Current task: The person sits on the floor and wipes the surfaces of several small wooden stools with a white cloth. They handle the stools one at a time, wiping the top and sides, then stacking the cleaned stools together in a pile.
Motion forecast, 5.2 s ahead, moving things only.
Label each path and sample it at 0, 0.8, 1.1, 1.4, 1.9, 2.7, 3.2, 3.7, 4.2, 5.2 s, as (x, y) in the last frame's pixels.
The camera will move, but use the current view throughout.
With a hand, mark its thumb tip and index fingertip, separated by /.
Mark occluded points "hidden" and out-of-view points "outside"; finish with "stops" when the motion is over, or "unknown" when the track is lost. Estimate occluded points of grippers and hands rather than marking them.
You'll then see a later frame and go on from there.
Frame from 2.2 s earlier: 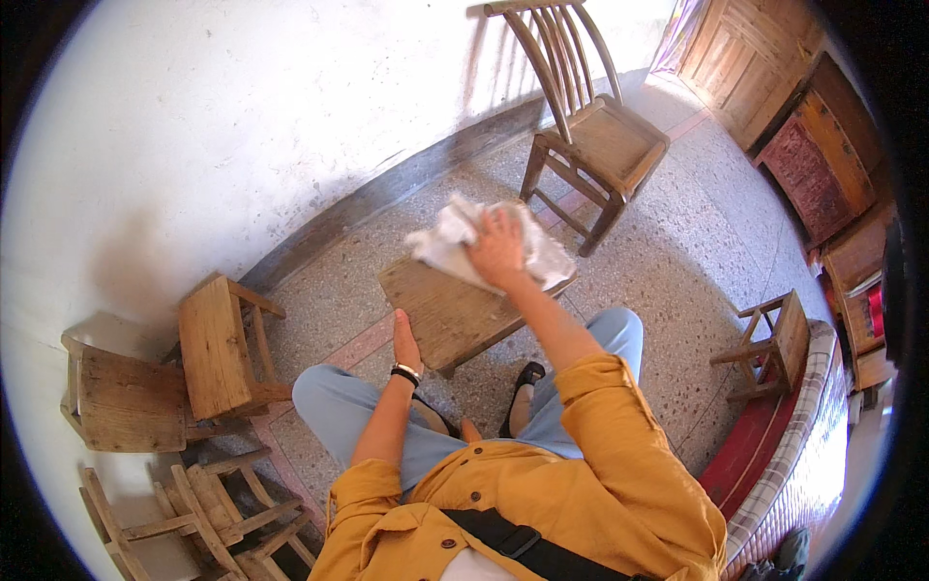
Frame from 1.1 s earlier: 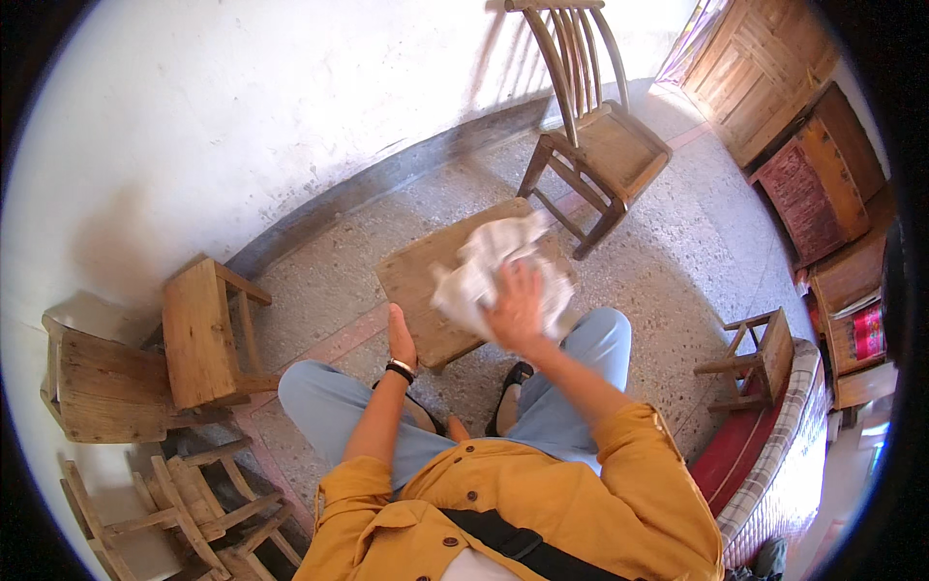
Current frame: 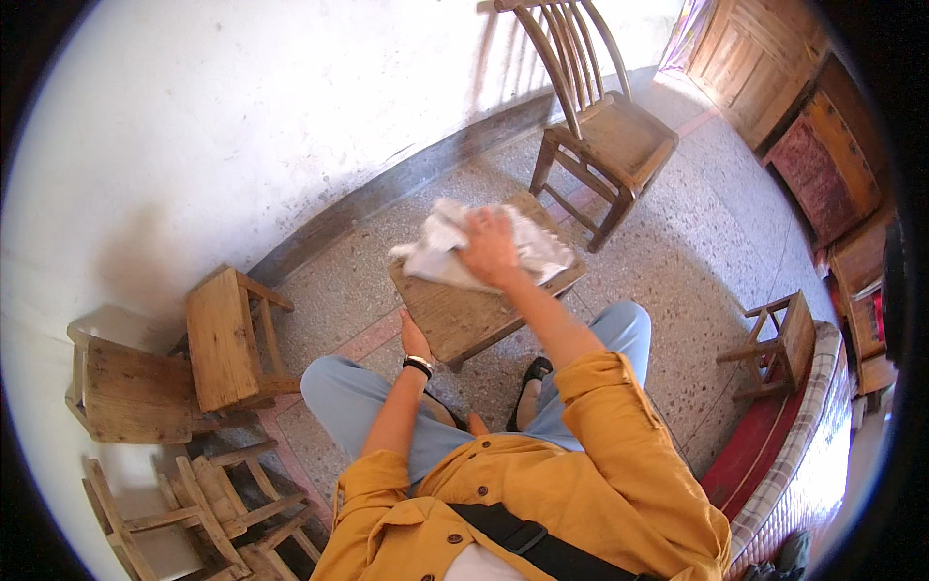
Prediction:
white cloth: (479, 247) (482, 246) (510, 275) (459, 274) (492, 291) (487, 301) (525, 229) (568, 246) (485, 227) (141, 370)
small wooden stool: (482, 288) (485, 285) (477, 273) (499, 265) (488, 267) (503, 266) (479, 284) (477, 283) (386, 306) (167, 365)
left hand: (402, 305)/(425, 299) (404, 307)/(425, 300) (410, 308)/(432, 299) (406, 309)/(420, 300) (413, 310)/(431, 301) (417, 313)/(431, 302) (401, 308)/(427, 300) (414, 300)/(426, 300) (355, 336)/(357, 331) (229, 381)/(236, 402)
right hand: (465, 246)/(465, 215) (458, 247)/(459, 220) (496, 304)/(500, 268) (427, 298)/(418, 266) (480, 325)/(475, 290) (465, 340)/(456, 304) (502, 232)/(510, 206) (569, 241)/(563, 248) (491, 256)/(485, 229) (148, 359)/(118, 369)

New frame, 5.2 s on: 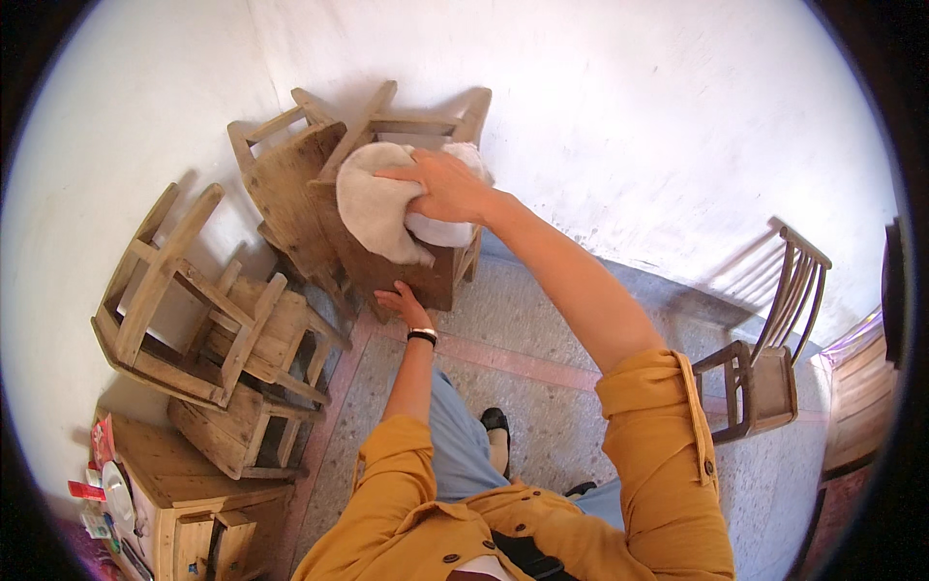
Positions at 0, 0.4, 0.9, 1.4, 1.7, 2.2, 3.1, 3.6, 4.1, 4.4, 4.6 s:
white cloth: (399, 200) (471, 190) (587, 418) (592, 428) (598, 433) (599, 442) (599, 455) (626, 445) (739, 519) (697, 577) outside
small wooden stool: (395, 218) (385, 225) (380, 213) (407, 228) (415, 228) (410, 221) (408, 216) (392, 213) stops
left hand: (399, 277)/(376, 293) (388, 283)/(392, 294) (378, 275)/(382, 285) (390, 310)/(411, 306) (462, 315)/(391, 308) (476, 307)/(405, 302) (463, 299)/(406, 294) (469, 310)/(442, 286) (555, 332)/(552, 324) (547, 318)/(541, 318) (535, 305)/(532, 307)
right hand: (415, 202)/(379, 173) (510, 226)/(505, 191) (601, 419)/(599, 408) (608, 427)/(606, 419) (610, 431)/(607, 425) (614, 438)/(611, 431) (616, 447)/(613, 441) (636, 450)/(634, 441) (750, 545)/(754, 520) outside outside

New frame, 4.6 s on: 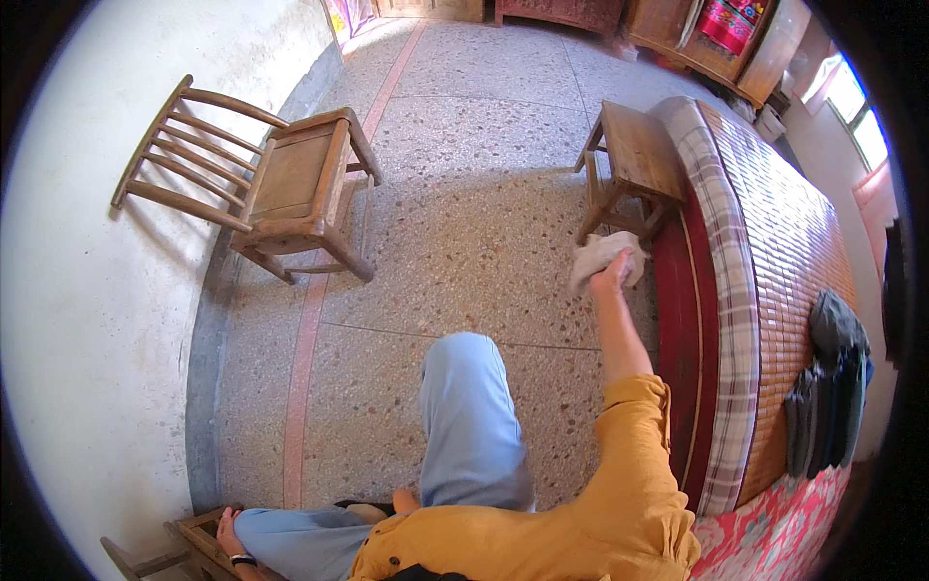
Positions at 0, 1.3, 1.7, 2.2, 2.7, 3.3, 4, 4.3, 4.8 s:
white cloth: (604, 259) hidden (417, 222) (260, 468) (291, 441) (278, 404) (273, 403) (267, 482) (283, 416)
small wooden stool: (639, 163) (429, 283) (348, 329) (283, 437) (268, 460) (285, 451) (284, 457) (282, 433) (276, 461)
left hand: (224, 509)/(229, 505) (302, 374)/(307, 362) (308, 364)/(314, 371) (248, 485)/(264, 460) (249, 494)/(271, 471) (258, 488)/(279, 469) (256, 497)/(274, 475) (259, 501)/(274, 477) (251, 505)/(270, 484)
right hand: (635, 246)/(618, 246) (522, 279)/(512, 276) (403, 231)/(408, 227) (287, 491)/(261, 482) (321, 448)/(291, 450) (286, 417)/(268, 403) (281, 416)/(264, 398) (295, 509)/(275, 506) (301, 430)/(281, 414)

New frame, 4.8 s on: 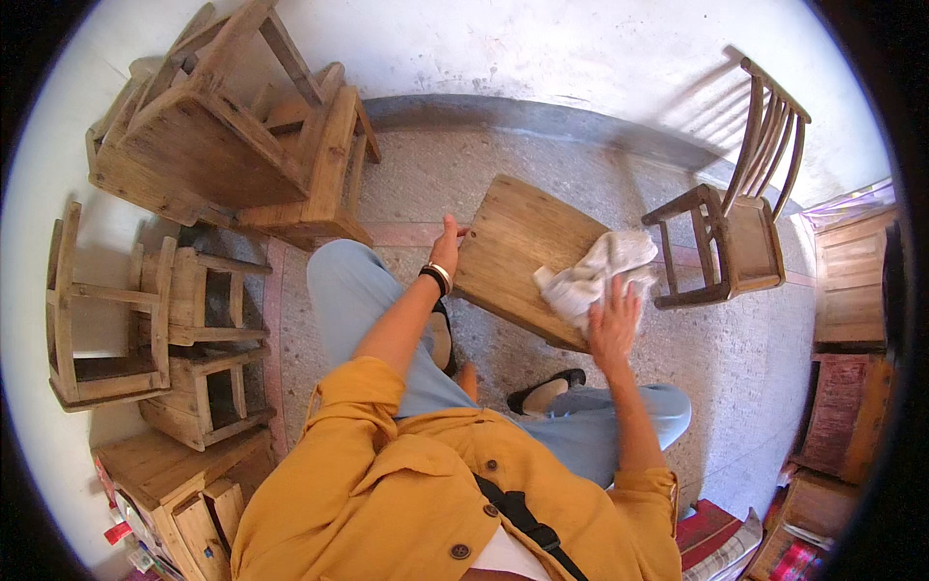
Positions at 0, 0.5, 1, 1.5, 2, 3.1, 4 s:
white cloth: (599, 279) (562, 218) (513, 241) (577, 298) (604, 250) (614, 331) (555, 357)
small wooden stool: (537, 261) (542, 270) (563, 274) (541, 254) (537, 265) (401, 145) (432, 134)
left hand: (447, 211)/(468, 228) (439, 210)/(463, 226) (453, 213)/(470, 229) (448, 214)/(468, 232) (452, 209)/(470, 226) (401, 183)/(407, 180) (424, 291)/(431, 285)
right hand: (589, 301)/(599, 274) (547, 225)/(552, 199) (481, 268)/(475, 237) (553, 326)/(558, 295) (584, 248)/(592, 222) (651, 331)/(637, 330) (570, 352)/(565, 348)

